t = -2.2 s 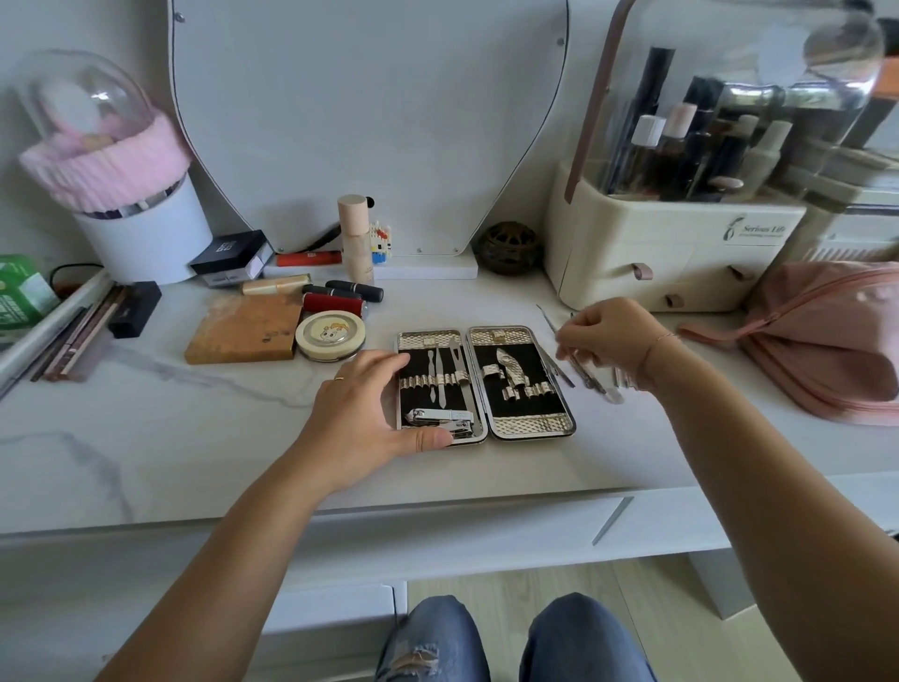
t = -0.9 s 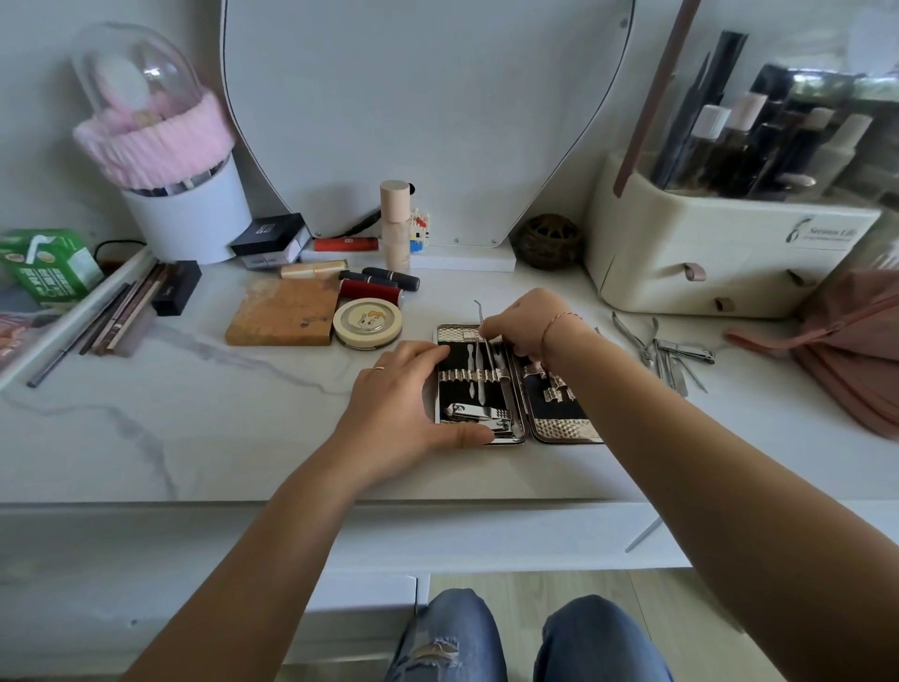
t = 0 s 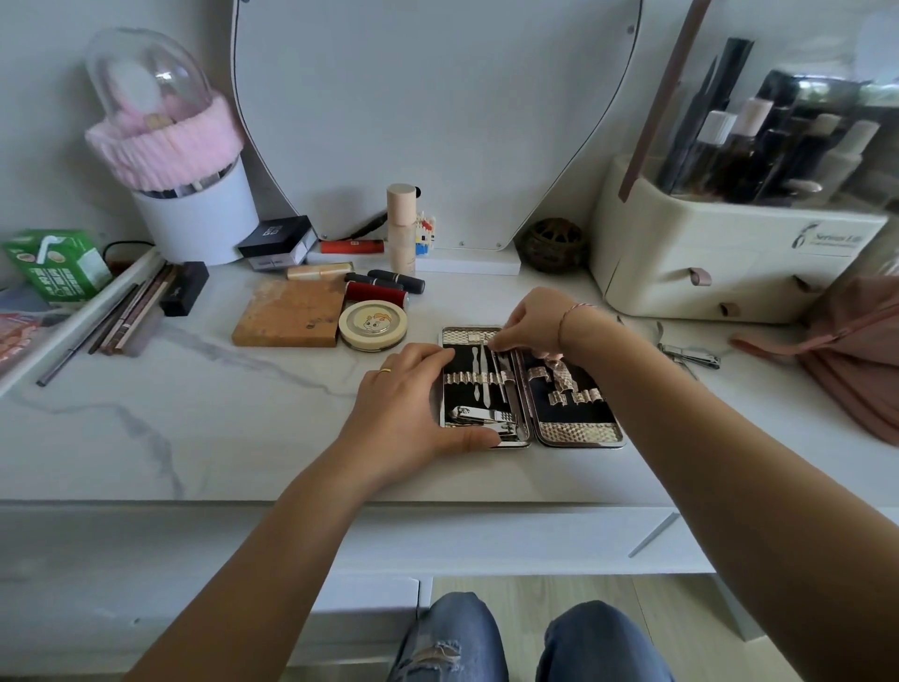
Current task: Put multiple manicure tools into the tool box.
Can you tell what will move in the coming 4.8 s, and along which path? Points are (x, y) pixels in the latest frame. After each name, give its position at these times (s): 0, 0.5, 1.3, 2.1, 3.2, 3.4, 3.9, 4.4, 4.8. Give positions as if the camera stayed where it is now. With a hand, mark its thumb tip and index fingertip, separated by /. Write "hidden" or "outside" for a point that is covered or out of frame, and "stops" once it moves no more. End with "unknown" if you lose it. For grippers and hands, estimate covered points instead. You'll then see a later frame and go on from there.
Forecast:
thin metal ear pick: hidden hidden (635, 369) (490, 320) (462, 363) (462, 372) stops
right hand: (485, 342)/(510, 346) (488, 351)/(508, 361) (633, 367)/(637, 377) (482, 332)/(490, 337) (456, 363)/(471, 366) (461, 347)/(444, 337) (470, 363)/(449, 354) (530, 325)/(521, 319) (612, 350)/(629, 369)

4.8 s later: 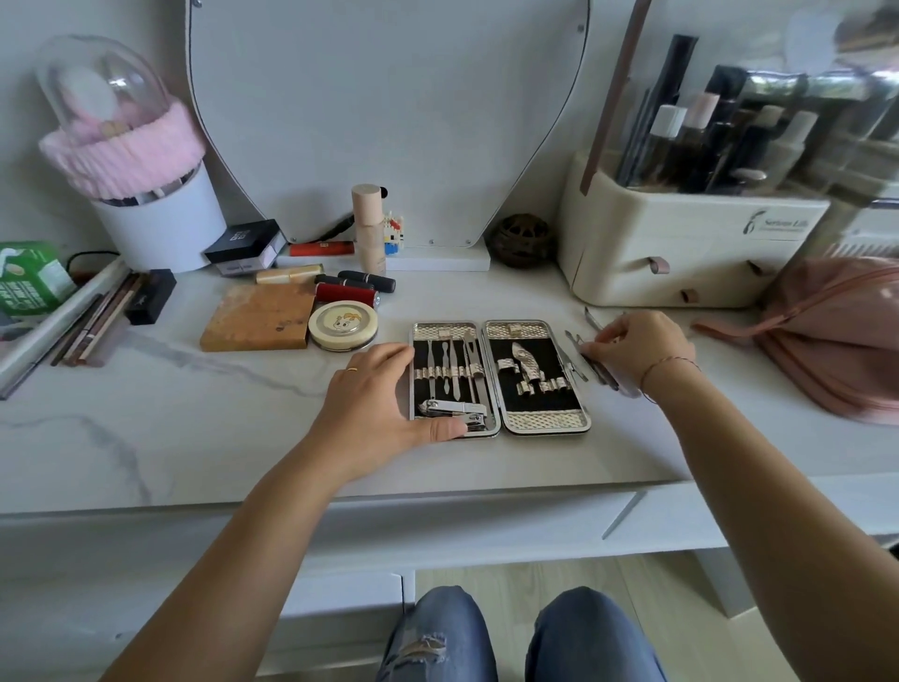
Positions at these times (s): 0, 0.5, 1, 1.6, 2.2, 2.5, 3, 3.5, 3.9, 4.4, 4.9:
slim metal cuticle pusher: (591, 353) (590, 355) (581, 344) (433, 330) (419, 350) (417, 355) (415, 361) (416, 369) stops
right hand: (578, 339)/(595, 357) (571, 344)/(582, 361) (576, 336)/(583, 350) (435, 310)/(438, 313) (414, 323)/(423, 338) (409, 335)/(431, 343) (423, 332)/(411, 325) (433, 350)/(411, 337) (429, 353)/(410, 341) (436, 357)/(417, 350) (576, 347)/(582, 345)

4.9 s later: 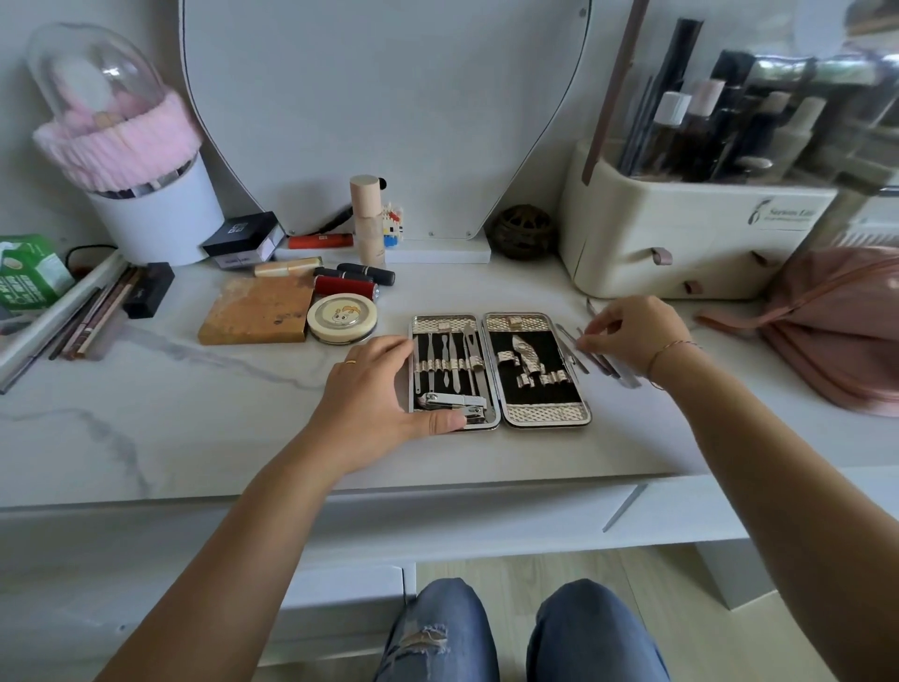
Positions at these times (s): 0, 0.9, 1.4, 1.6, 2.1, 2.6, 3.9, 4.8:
slim metal tool with flat blade tip: (590, 342) (582, 321) (585, 330) (561, 303) (431, 322) (427, 329) (424, 361) (424, 361)
right hand: (578, 339)/(584, 337) (591, 314)/(601, 329) (595, 333)/(595, 339) (550, 300)/(550, 303) (428, 314)/(435, 312) (423, 319)/(430, 323) (447, 343)/(409, 334) (577, 353)/(583, 355)

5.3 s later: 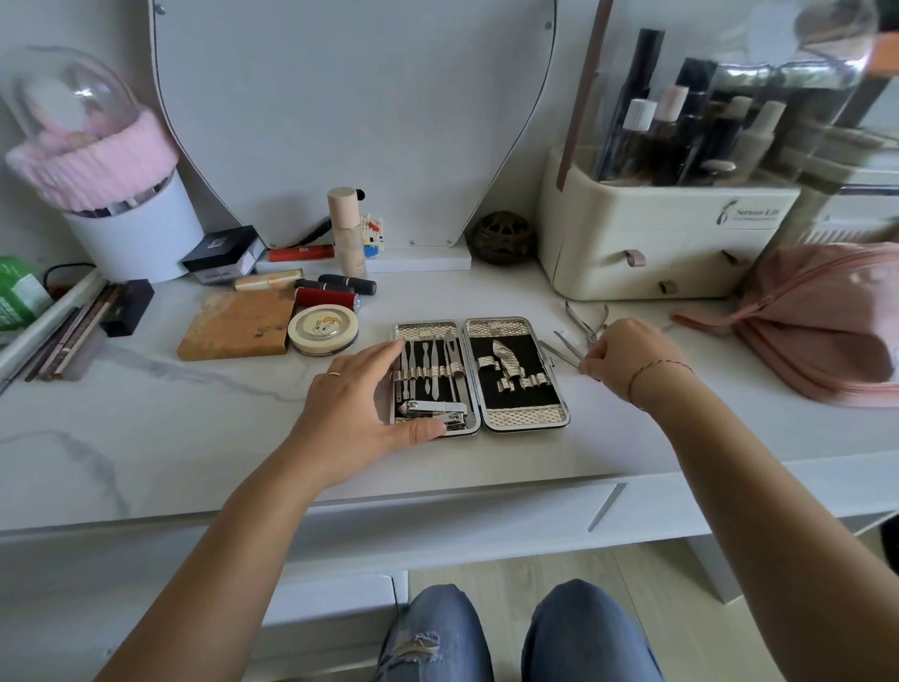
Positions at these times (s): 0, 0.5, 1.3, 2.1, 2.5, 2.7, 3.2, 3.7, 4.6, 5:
flat metal cuticle knife: (569, 346) (576, 363) (579, 372) (417, 344) (418, 339) (416, 349) (418, 362) (418, 369) stops
flat metal nail file: hidden hidden hidden hidden hidden hidden hidden hidden (617, 357) (591, 366)
left hand: (446, 426)/(403, 331) (450, 428)/(403, 324) (445, 418)/(391, 320) (450, 428)/(390, 318) (446, 427)/(387, 316) (449, 426)/(390, 314) (448, 426)/(390, 319) (448, 428)/(388, 318) (448, 429)/(396, 323) (446, 429)/(398, 323)
right hand: (587, 359)/(597, 368) (600, 376)/(606, 389) (598, 377)/(609, 391) (419, 312)/(418, 310) (418, 309)/(416, 308) (414, 323)/(412, 318) (425, 324)/(410, 331) (460, 349)/(413, 349) (597, 366)/(606, 367) (597, 373)/(605, 371)

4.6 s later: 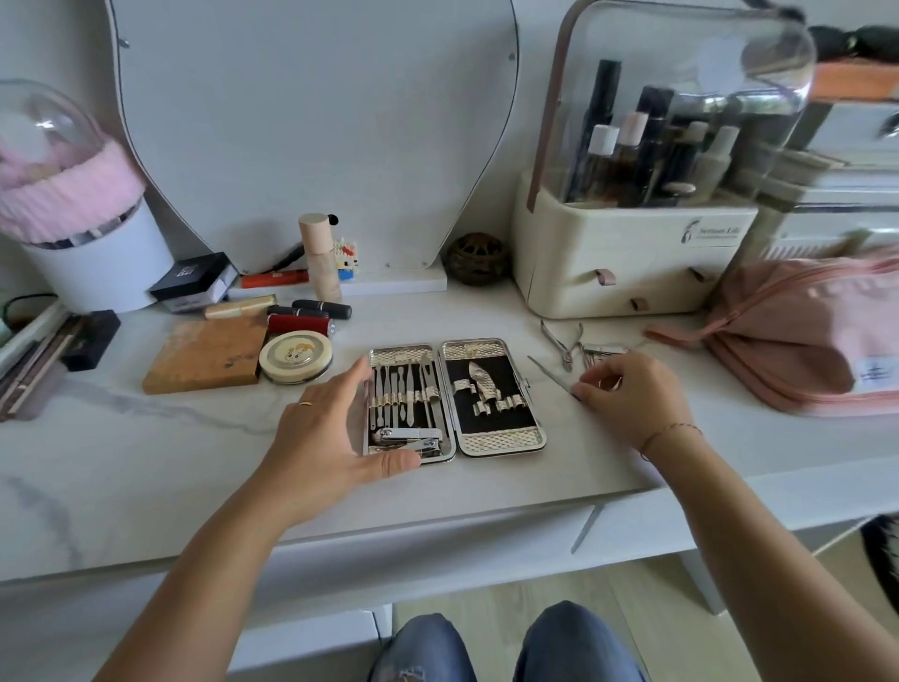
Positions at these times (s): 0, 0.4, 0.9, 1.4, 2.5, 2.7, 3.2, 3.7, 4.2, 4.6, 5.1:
flat metal nail file: (590, 377) (565, 387) (474, 358) (457, 367) (462, 400) stops
long thin metal needle tool: (552, 375) (552, 375) (552, 375) (552, 375) (552, 375) (549, 389) (551, 402) (561, 369) (508, 348) (426, 330) (410, 353)
right hand: (572, 385)/(581, 386) (573, 392)/(580, 390) (471, 364)/(470, 303) (456, 342)/(446, 320) (590, 358)/(588, 353) (556, 384)/(564, 380) (569, 390)/(573, 392) (590, 381)/(583, 393) (509, 371)/(500, 362) (425, 336)/(426, 347) (413, 365)/(417, 366)

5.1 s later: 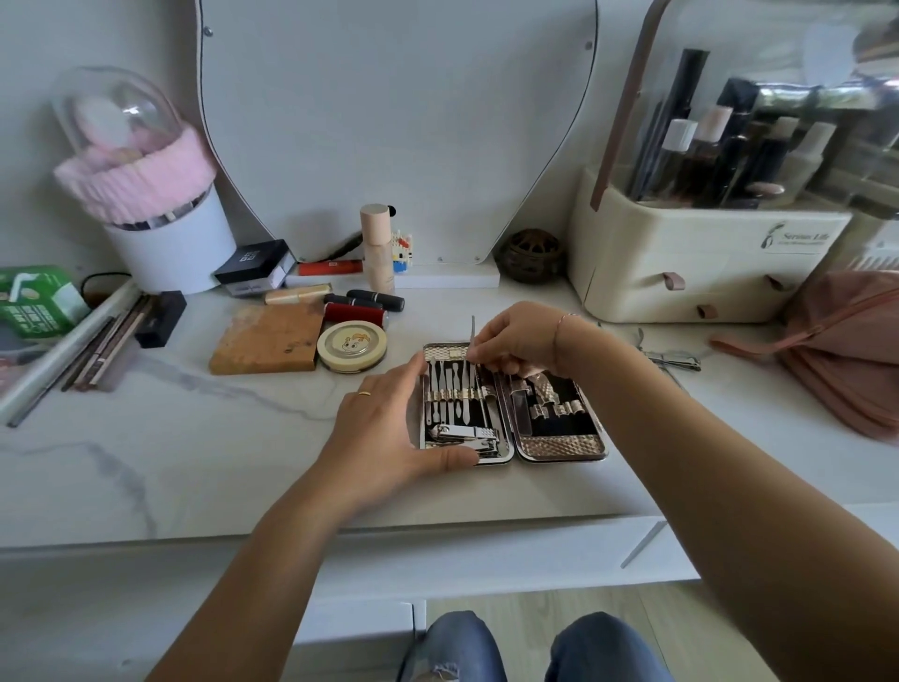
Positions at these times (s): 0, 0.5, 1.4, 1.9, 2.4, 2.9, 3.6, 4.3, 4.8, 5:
long thin metal needle tool: (472, 350) (476, 377) (477, 384) (478, 387) (477, 387) (477, 393) (477, 393) (477, 393) hidden hidden
small metal nail clipper: hidden hidden (666, 384) (666, 384) (666, 384) (677, 385) (671, 394) (669, 399) (560, 344) (516, 342)
left hand: (491, 459)/(435, 336) (487, 455)/(436, 336) (490, 456)/(429, 338) (484, 454)/(430, 338) (483, 456)/(425, 340) (475, 440)/(429, 346) (472, 437)/(429, 347) (474, 435)/(430, 344) (478, 382)/(443, 316) (481, 377)/(446, 321)
right hand: (469, 362)/(473, 363) (468, 379)/(485, 371) (496, 350)/(461, 340) (496, 343)/(462, 346) (488, 352)/(469, 344) (664, 381)/(674, 385) (672, 399)/(666, 395) (661, 398)/(673, 399) (565, 347)/(564, 343) (511, 347)/(513, 344)

